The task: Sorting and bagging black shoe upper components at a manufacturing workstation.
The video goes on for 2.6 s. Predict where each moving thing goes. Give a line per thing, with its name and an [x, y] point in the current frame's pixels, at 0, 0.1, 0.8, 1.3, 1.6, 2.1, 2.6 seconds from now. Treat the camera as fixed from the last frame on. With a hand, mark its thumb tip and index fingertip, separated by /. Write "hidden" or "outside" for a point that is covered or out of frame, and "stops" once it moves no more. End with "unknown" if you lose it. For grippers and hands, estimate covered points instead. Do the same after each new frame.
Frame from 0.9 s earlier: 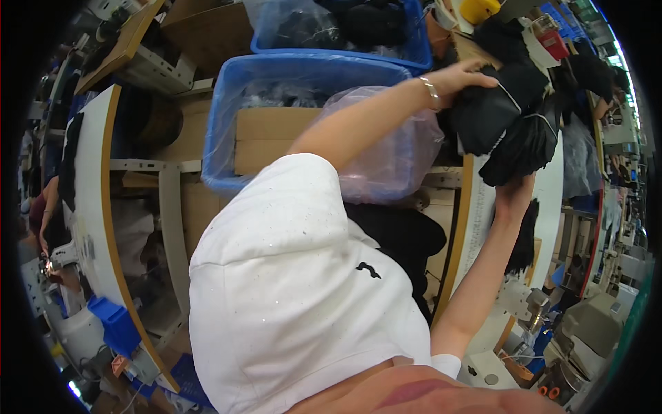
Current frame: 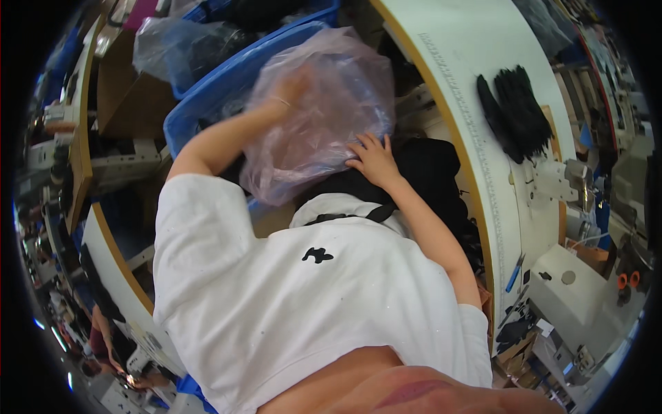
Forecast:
pink translucent plastic bag: [319, 112] [302, 103] [332, 98] [431, 173] stops
loose stack of black fabric pieces: [515, 114] [515, 114] [515, 114] [494, 100] [506, 109] [507, 106] [500, 97]
blue slotted crate of black fabric: hidden hidden [406, 339] [406, 339] [406, 339] [406, 339] [395, 326]
left hand: [301, 97]/[310, 81] [263, 71]/[268, 60] [350, 88]/[351, 81] [520, 115]/[537, 107] [484, 135]/[525, 131] [492, 128]/[527, 131] [502, 118]/[526, 120]
right hand: [348, 163]/[350, 148] [352, 157]/[353, 142] [397, 236]/[397, 223] [394, 260]/[400, 257] [360, 277]/[358, 272] [351, 278]/[344, 274] [458, 357]/[465, 356]

